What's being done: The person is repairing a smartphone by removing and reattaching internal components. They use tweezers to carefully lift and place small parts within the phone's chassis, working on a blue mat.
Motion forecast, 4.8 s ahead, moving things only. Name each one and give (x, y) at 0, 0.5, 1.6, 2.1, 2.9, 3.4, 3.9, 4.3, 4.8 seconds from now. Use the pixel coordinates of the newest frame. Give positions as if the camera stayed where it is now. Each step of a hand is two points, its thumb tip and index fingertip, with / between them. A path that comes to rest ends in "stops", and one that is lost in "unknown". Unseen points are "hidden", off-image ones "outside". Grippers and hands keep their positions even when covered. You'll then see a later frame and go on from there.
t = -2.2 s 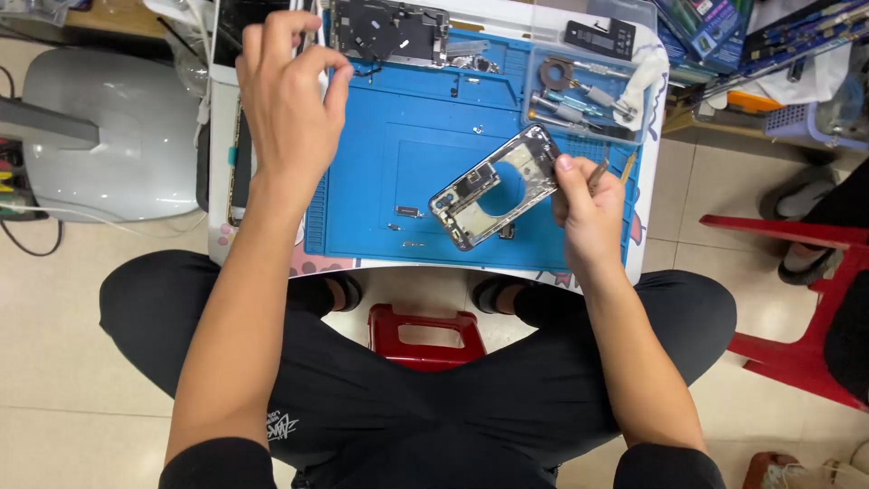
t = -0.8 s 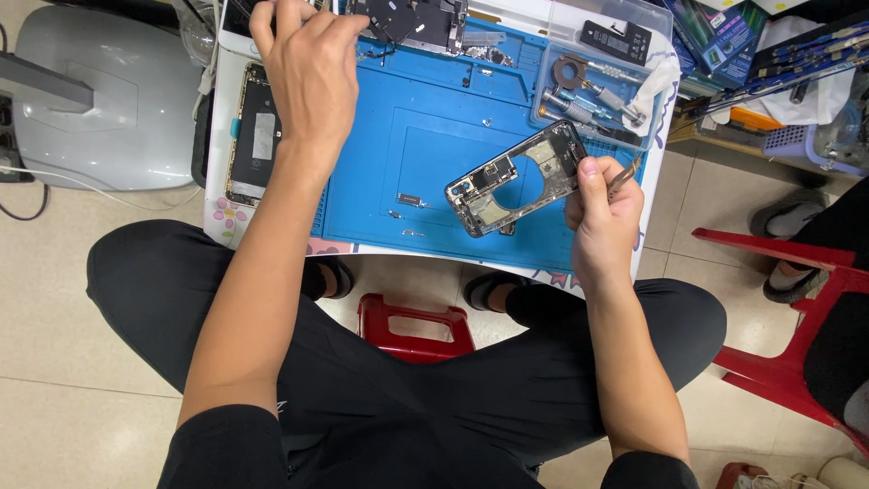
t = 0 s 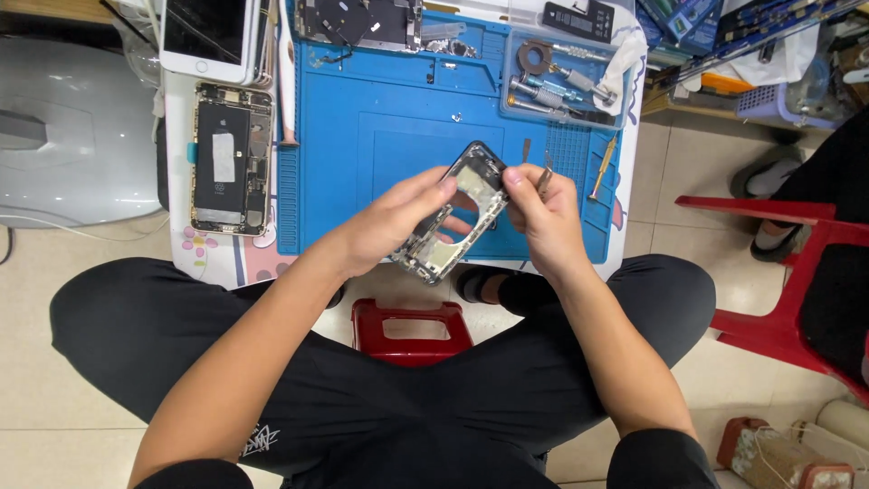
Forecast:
phone chassis with round cutout: (455, 213) (431, 215) (417, 223) (417, 225) (425, 224) (425, 225) stops
metal tweezers: (543, 182) (509, 188) (476, 210) stops
left hand: (457, 179)/(482, 174) (424, 161)/(468, 143) (420, 166)/(463, 158) (424, 171)/(460, 165) (431, 172)/(467, 169) (432, 175)/(465, 177) (431, 172)/(466, 166) (433, 178)/(467, 169) (439, 176)/(466, 168)
right hand: (506, 171)/(503, 196) (516, 190)/(505, 177) (474, 207)/(475, 207) (465, 209)/(467, 206) (465, 203)/(466, 201) (461, 205)/(463, 200) (467, 198)/(458, 199) stops

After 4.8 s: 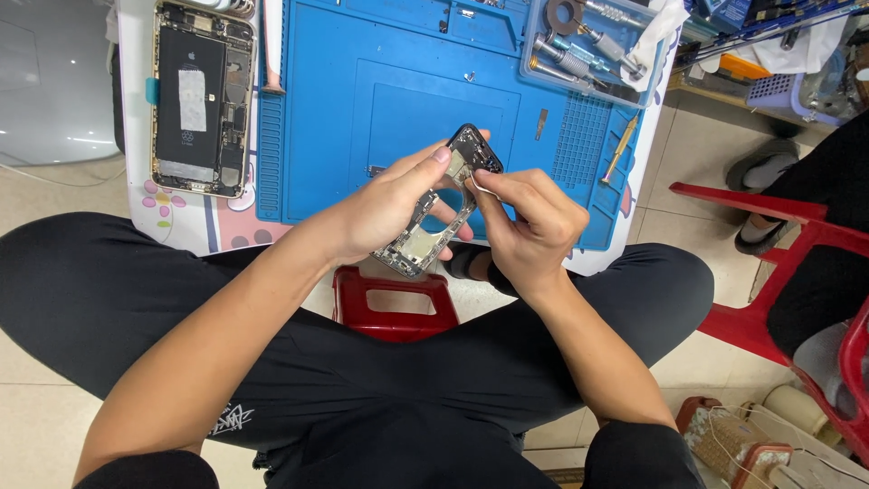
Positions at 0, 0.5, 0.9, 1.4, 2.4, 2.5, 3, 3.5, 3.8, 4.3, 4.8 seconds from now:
phone chassis with round cutout: (439, 201) (441, 199) (441, 199) (439, 193) (441, 196) (441, 195) (438, 190) (442, 191) (439, 184) (435, 185) (429, 199)
metal tweezers: (483, 187) (488, 186) (497, 182) (510, 181) (510, 187) (510, 188) (510, 186) (524, 178) (520, 184) (519, 186) (514, 192)
left hand: (455, 146)/(480, 138) (448, 148)/(478, 139) (449, 141)/(485, 132) (443, 142)/(493, 127) (449, 144)/(494, 123) (449, 146)/(492, 121) (445, 138)/(488, 113) (443, 133)/(490, 109) (439, 130)/(484, 101) (443, 136)/(487, 111) (440, 151)/(458, 125)
right hand: (478, 172)/(472, 173) (481, 168)/(477, 172) (488, 168)/(488, 171) (497, 175)/(511, 174) (489, 182)/(514, 194) (490, 183)/(515, 194) (493, 178)/(520, 192) (508, 171)/(531, 183) (499, 178)/(524, 187) (495, 179)/(524, 191) (489, 186)/(519, 201)

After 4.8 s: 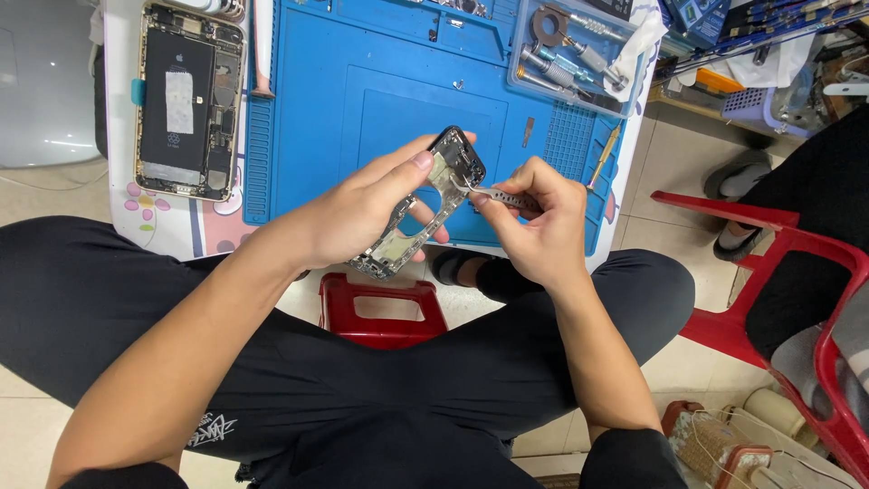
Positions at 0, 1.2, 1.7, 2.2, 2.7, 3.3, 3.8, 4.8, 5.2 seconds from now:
phone chassis with round cutout: (420, 204) (420, 204) (421, 195) (424, 197) (429, 200) (428, 189) (425, 182) stops
metal tweezers: (502, 198) (508, 194) (516, 193) (508, 187) (517, 183) (501, 182) (504, 185) (501, 186) (491, 178)
left hand: (431, 156)/(448, 132) (436, 152)/(480, 142) (429, 141)/(450, 127) (421, 150)/(459, 143) (432, 171)/(458, 131) (432, 159)/(452, 133) (423, 161)/(444, 133) (424, 165)/(433, 114) (440, 148)/(449, 147)
right hand: (478, 192)/(508, 207) (483, 188)/(510, 200) (494, 185)/(520, 197) (484, 182)/(502, 187) (491, 173)/(506, 176) (523, 168)/(505, 163) (494, 184)/(505, 180) (496, 177)/(494, 175) (500, 180)/(505, 201)

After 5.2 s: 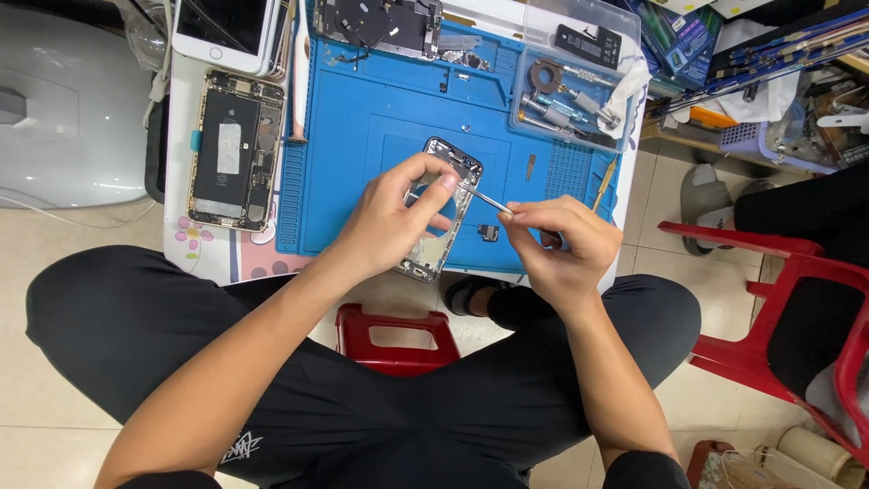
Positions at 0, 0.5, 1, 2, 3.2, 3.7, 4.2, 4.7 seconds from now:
phone chassis with round cutout: (437, 209) (440, 220) (457, 243) (458, 238) (538, 166) stops
metal tweezers: (497, 205) (472, 226) (511, 242) (529, 196) (625, 159) stops
black charging coil with flex cable: (364, 20) (364, 20) (364, 20) (364, 20) (367, 17) (360, 20) (366, 18) (381, 14)
left hand: (451, 180)/(459, 179) (449, 194)/(457, 200) (467, 211)/(476, 217) (485, 211)/(474, 222) (335, 43)/(344, 30) (353, 59)/(341, 41) (329, 47)/(337, 53) (334, 0)/(346, 3)
right hand: (504, 207)/(510, 224) (483, 238)/(475, 245) (504, 243)/(519, 242) (495, 196)/(499, 225) (589, 161)/(585, 187) (586, 168)/(588, 196) (583, 166)/(593, 192) (587, 168)/(600, 195)

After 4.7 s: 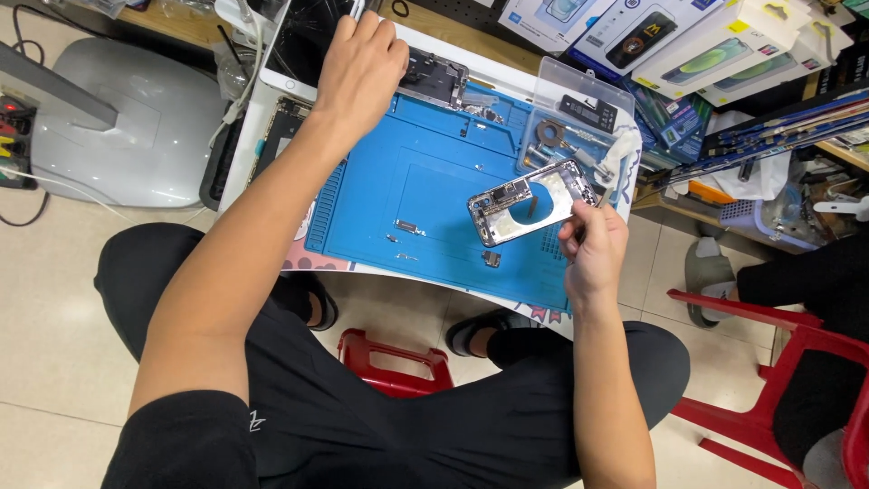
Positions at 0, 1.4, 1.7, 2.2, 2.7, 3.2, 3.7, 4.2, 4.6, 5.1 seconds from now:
phone chassis with round cutout: (531, 202) (472, 236) (462, 238) (455, 196) (443, 198) (449, 212) (453, 221) stops
metal tweezers: (604, 198) (536, 218) (535, 217) (521, 213) (495, 215) (504, 217) (483, 216) stops
left hand: (382, 57)/(391, 60) (445, 167)/(474, 181) (475, 199)/(501, 201) (462, 182)/(478, 162) (453, 178)/(457, 188) (457, 198)/(461, 209) (459, 208)/(463, 214) (456, 213)/(461, 220) stops
right hand: (576, 204)/(586, 228) (516, 223)/(516, 239) (513, 215)/(502, 232) (508, 201)/(502, 204) (504, 221)/(498, 212) (504, 218)/(499, 205) (489, 215)/(487, 211) (487, 217)/(481, 215) stops

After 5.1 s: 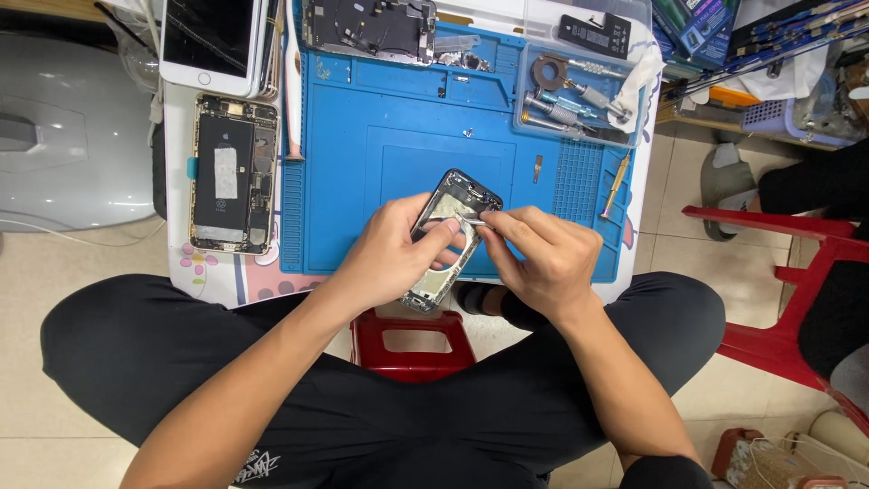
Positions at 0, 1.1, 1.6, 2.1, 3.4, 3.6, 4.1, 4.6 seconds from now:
phone chassis with round cutout: (447, 240) (440, 229) (442, 232) (446, 264) (430, 179) stops
metal tweezers: (481, 223) (491, 229) (483, 229) (525, 218) (510, 179) (497, 193) (476, 195) (474, 194)
left hand: (456, 224)/(462, 231) (446, 216)/(458, 213) (441, 218)/(458, 218) (449, 236)/(480, 233) (420, 174)/(421, 146) (417, 169)/(416, 141) (423, 184)/(432, 161) (428, 181)/(434, 173)
right hand: (488, 220)/(481, 221) (495, 226)/(486, 217) (486, 225)/(477, 223) (498, 220)/(497, 233) (524, 179)/(505, 168) (495, 195)/(485, 188) (472, 193)/(469, 193) (470, 194)/(467, 194)

